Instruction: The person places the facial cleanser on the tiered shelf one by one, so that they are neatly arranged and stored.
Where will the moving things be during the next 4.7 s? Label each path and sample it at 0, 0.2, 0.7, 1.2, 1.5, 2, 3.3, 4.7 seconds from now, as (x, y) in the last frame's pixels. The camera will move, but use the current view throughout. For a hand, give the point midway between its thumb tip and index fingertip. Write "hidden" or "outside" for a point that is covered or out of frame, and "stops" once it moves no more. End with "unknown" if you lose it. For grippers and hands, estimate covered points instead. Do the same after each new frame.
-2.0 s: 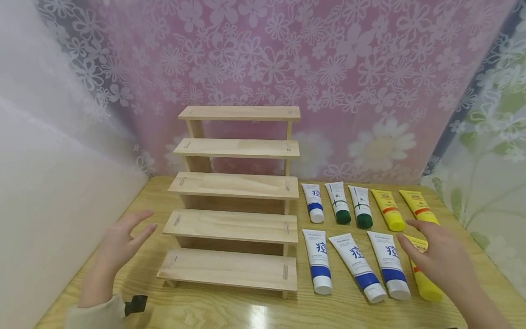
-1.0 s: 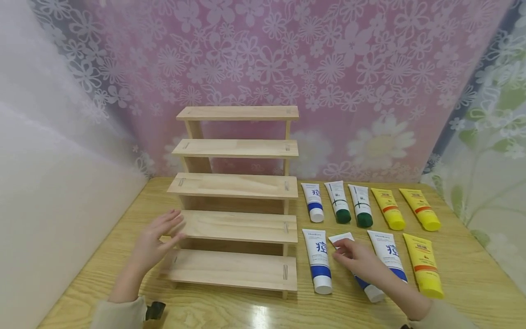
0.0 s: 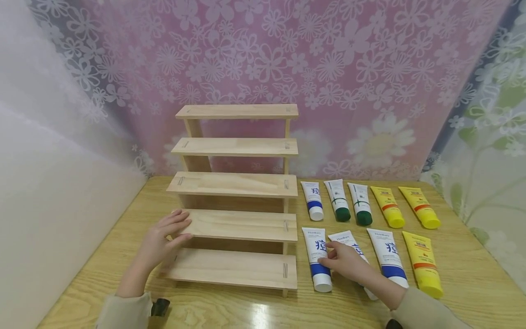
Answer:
white and blue facial cleanser tube: (318, 259) (317, 259) (315, 257) (315, 258) (315, 258) (315, 258) (330, 213) (294, 139)
right hand: (325, 251) (324, 250) (321, 249) (321, 248) (321, 249) (321, 249) (339, 207) (303, 137)

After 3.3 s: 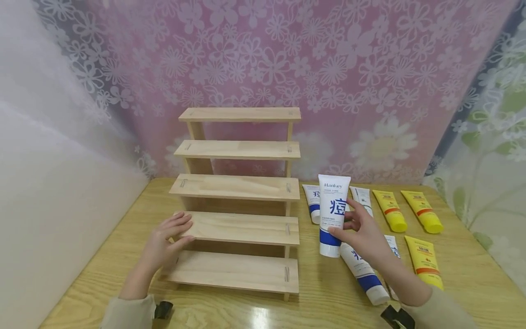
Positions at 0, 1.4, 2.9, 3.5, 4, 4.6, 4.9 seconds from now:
white and blue facial cleanser tube: (332, 217) (297, 142) (268, 83) (258, 81) (251, 80) (247, 80) (246, 80)
right hand: (341, 211) (306, 140) (277, 88) (266, 85) (261, 93) (258, 96) (256, 95)

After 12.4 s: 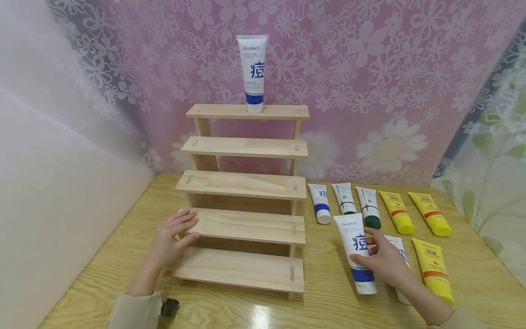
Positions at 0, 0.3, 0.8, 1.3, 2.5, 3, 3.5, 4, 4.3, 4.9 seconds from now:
white and blue facial cleanser tube: (358, 254) (351, 242) (343, 222) (331, 198) (266, 147) (254, 125) (253, 119) (251, 117) stops
right hand: (362, 240) (358, 230) (354, 215) (338, 189) (273, 138) (260, 119) (258, 113) (257, 111) (258, 113) (257, 125)

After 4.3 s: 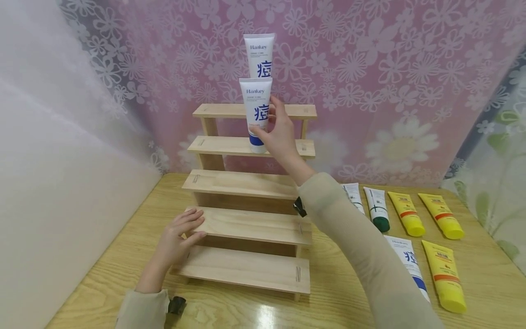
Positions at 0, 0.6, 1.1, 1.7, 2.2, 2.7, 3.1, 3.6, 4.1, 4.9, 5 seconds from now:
white and blue facial cleanser tube: (257, 116) (254, 115) (241, 114) (231, 114) (227, 113) stops
right hand: (264, 113) (264, 125) (250, 124) (242, 126) (237, 124) (236, 125) (247, 127) (267, 142) (290, 165) (329, 199) (334, 202)

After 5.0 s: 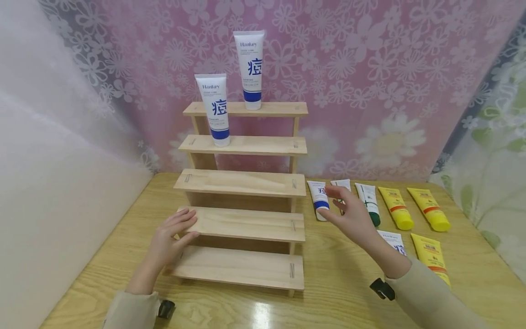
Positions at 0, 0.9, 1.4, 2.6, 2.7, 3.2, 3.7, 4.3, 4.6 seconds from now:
white and blue facial cleanser tube: (397, 246) (397, 246) (397, 246) (397, 246) (397, 246) (398, 262) (394, 260) (393, 260) (388, 253)
right hand: (325, 199) (351, 226) (374, 240) (401, 260) (402, 261) (403, 261) (402, 258) (402, 258) (396, 253)

